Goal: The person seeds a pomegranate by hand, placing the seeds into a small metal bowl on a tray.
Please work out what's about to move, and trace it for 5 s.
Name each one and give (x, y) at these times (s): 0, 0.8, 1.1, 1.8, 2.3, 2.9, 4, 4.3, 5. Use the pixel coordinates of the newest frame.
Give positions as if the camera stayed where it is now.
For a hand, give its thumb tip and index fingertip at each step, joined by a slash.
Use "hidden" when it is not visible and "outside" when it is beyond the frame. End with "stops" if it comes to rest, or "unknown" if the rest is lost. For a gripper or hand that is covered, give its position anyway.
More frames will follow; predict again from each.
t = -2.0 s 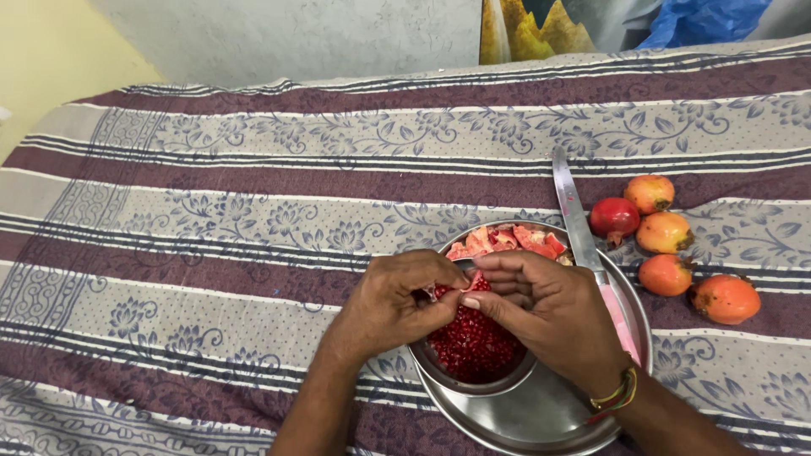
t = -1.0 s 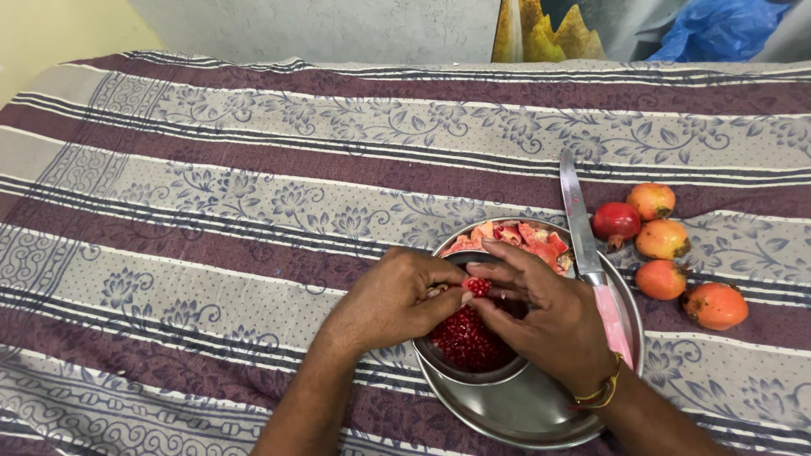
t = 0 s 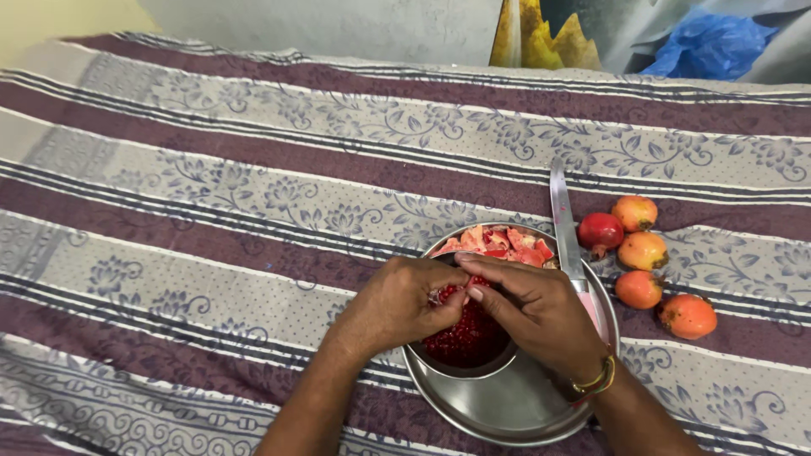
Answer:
pomegranate piece with seeds: (454, 291) (444, 294) (444, 298) (454, 303) (455, 307) (455, 297) (444, 306) (451, 297) (459, 301)
left hand: (458, 299)/(465, 285) (439, 295)/(446, 289) (440, 307)/(444, 300) (449, 295)/(461, 297) (453, 298)/(455, 308) (450, 287)/(455, 294) (447, 287)/(453, 301) (448, 286)/(450, 293) (451, 295)/(456, 296)
right hand: (475, 294)/(463, 261) (477, 320)/(455, 260) (494, 310)/(469, 257) (474, 309)/(468, 274) (485, 309)/(470, 282) (487, 294)/(470, 272) (483, 301)/(471, 281) (477, 311)/(473, 272) (485, 297)/(470, 279)

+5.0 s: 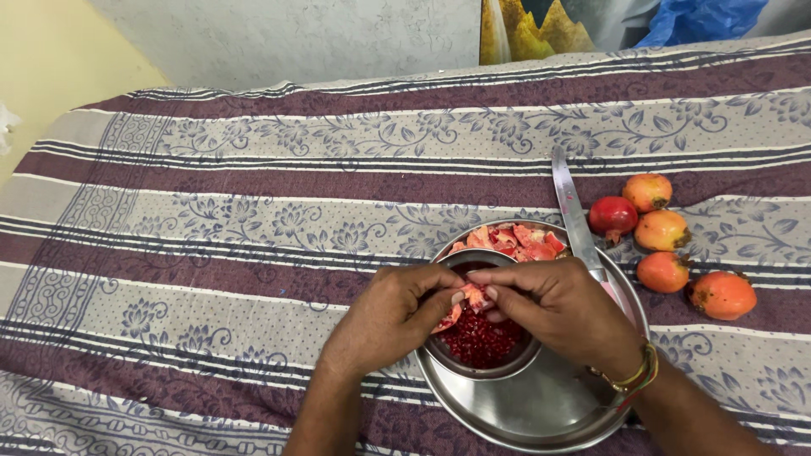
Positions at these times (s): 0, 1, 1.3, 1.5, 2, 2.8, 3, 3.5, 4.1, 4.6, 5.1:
pomegranate piece with seeds: (464, 303) (445, 292) (459, 284) (468, 292) (464, 289) (462, 291) (464, 293) (465, 294) (465, 295) (459, 294) (456, 294)
left hand: (455, 297)/(461, 298) (441, 271)/(453, 277) (453, 270)/(458, 273) (463, 275)/(469, 275) (454, 273)/(466, 265) (466, 281)/(473, 267) (471, 285)/(474, 274) (466, 282)/(471, 276) (467, 285)/(474, 276) (461, 279)/(470, 276) (459, 278)/(465, 278)
right hand: (491, 295)/(473, 278) (491, 288)/(477, 265) (477, 296)/(479, 254) (482, 287)/(479, 258) (489, 286)/(480, 255) (491, 289)/(487, 270) (490, 288)/(486, 269) (490, 287)/(484, 269) stops

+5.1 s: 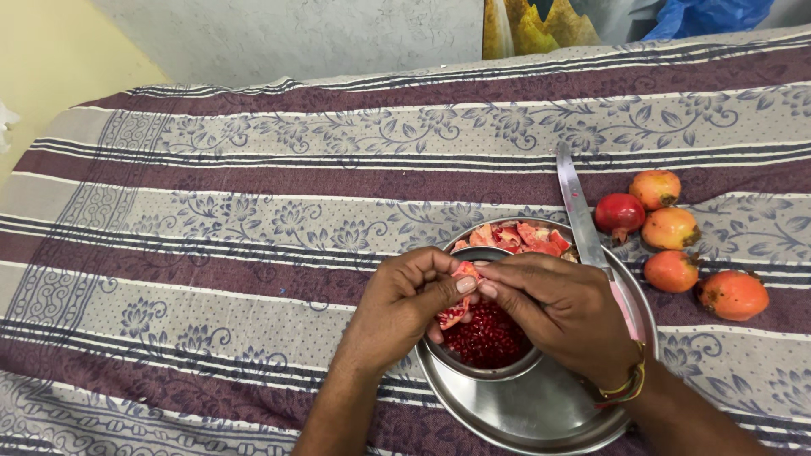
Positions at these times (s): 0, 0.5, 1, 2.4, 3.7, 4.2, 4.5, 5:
pomegranate piece with seeds: (459, 295) (459, 294) (461, 286) (456, 290) (452, 288) (449, 286) (448, 283) (454, 287)
left hand: (461, 279)/(467, 278) (459, 278)/(469, 275) (474, 290)/(473, 281) (457, 274)/(469, 274) (450, 271)/(462, 271) (449, 272)/(460, 271) (447, 269)/(457, 268) (454, 274)/(464, 270)
right hand: (486, 292)/(482, 268) (498, 289)/(487, 269) (489, 294)/(486, 271) (503, 277)/(487, 269) (503, 283)/(490, 268) (538, 252)/(534, 235) (554, 253)/(555, 243) (515, 278)/(520, 237)

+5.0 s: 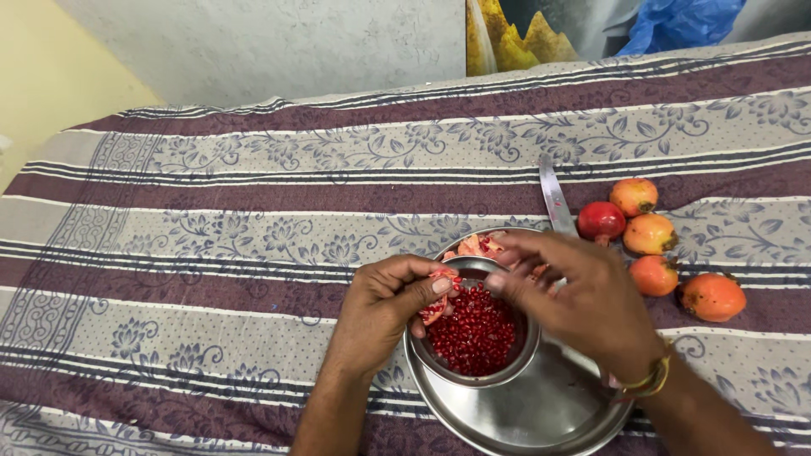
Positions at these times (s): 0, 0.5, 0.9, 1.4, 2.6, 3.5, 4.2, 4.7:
pomegranate piece with seeds: (440, 294) (447, 299) (452, 302) (455, 302) (455, 299) (446, 292) (450, 293) (435, 280)
left hand: (440, 281)/(449, 277) (451, 286)/(459, 284) (455, 290)/(468, 289) (460, 287)/(468, 286) (457, 282)/(468, 290) (446, 274)/(456, 280) (450, 277)/(458, 283) (433, 264)/(445, 263)
right hand: (498, 283)/(501, 243) (471, 305)/(476, 279) (470, 307)/(482, 285) (473, 300)/(488, 281) (473, 300)/(481, 285) (469, 303)/(473, 273) (474, 301)/(482, 287) (481, 296)/(479, 273)

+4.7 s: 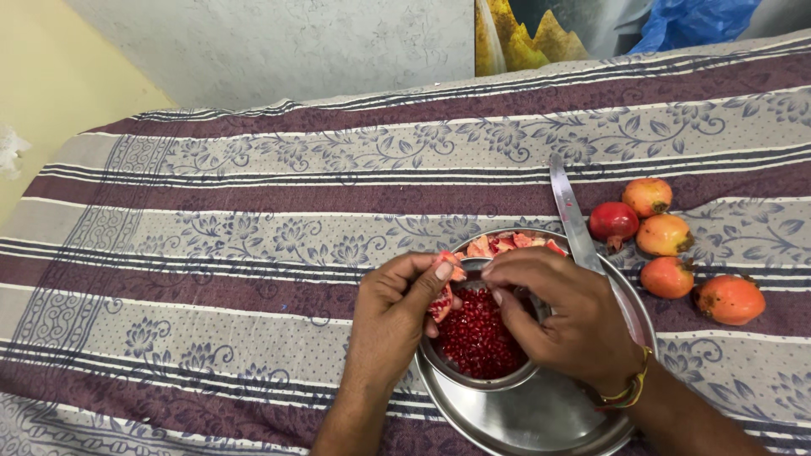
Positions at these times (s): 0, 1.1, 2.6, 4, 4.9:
pomegranate piece with seeds: (444, 284) (456, 300) (453, 285) (470, 281) (469, 292)
left hand: (441, 267)/(453, 266) (456, 288)/(455, 240) (444, 282)/(446, 239) (453, 280)/(464, 267) (443, 277)/(461, 272)
right hand: (490, 300)/(489, 277) (523, 276)/(525, 262) (538, 261)/(542, 251) (496, 283)/(479, 269) (501, 284)/(482, 287)

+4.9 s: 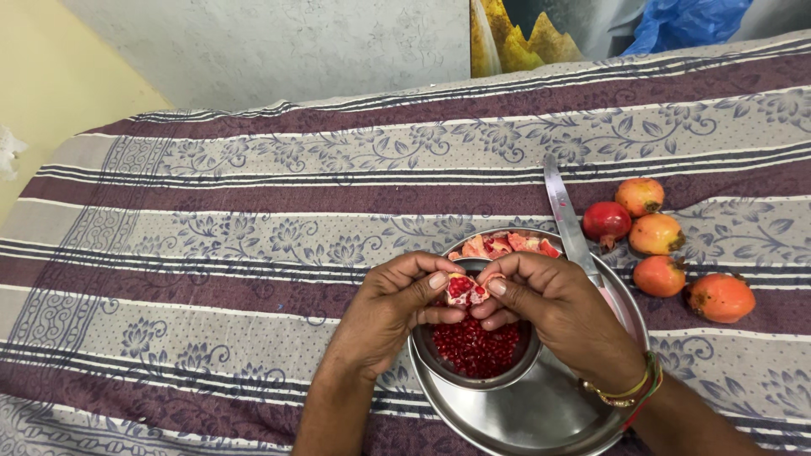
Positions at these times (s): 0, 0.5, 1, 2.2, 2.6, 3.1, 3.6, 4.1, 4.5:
pomegranate piece with seeds: (465, 290) (462, 286) (424, 251) (357, 228) (378, 232) (461, 280) (465, 284) stops
left hand: (440, 276)/(457, 270) (437, 276)/(454, 269) (403, 250)/(414, 242) (336, 231)/(345, 221) (357, 235)/(366, 229) (435, 276)/(447, 267) (449, 282)/(456, 268) (448, 277)/(457, 273) (455, 278)/(456, 271)
right hand: (497, 282)/(478, 285) (513, 269)/(494, 269) (574, 259)/(563, 247) outside (468, 393)/(443, 371) (482, 292)/(473, 265) (480, 299)/(464, 262) (488, 297)/(472, 276) (475, 312)/(461, 267)

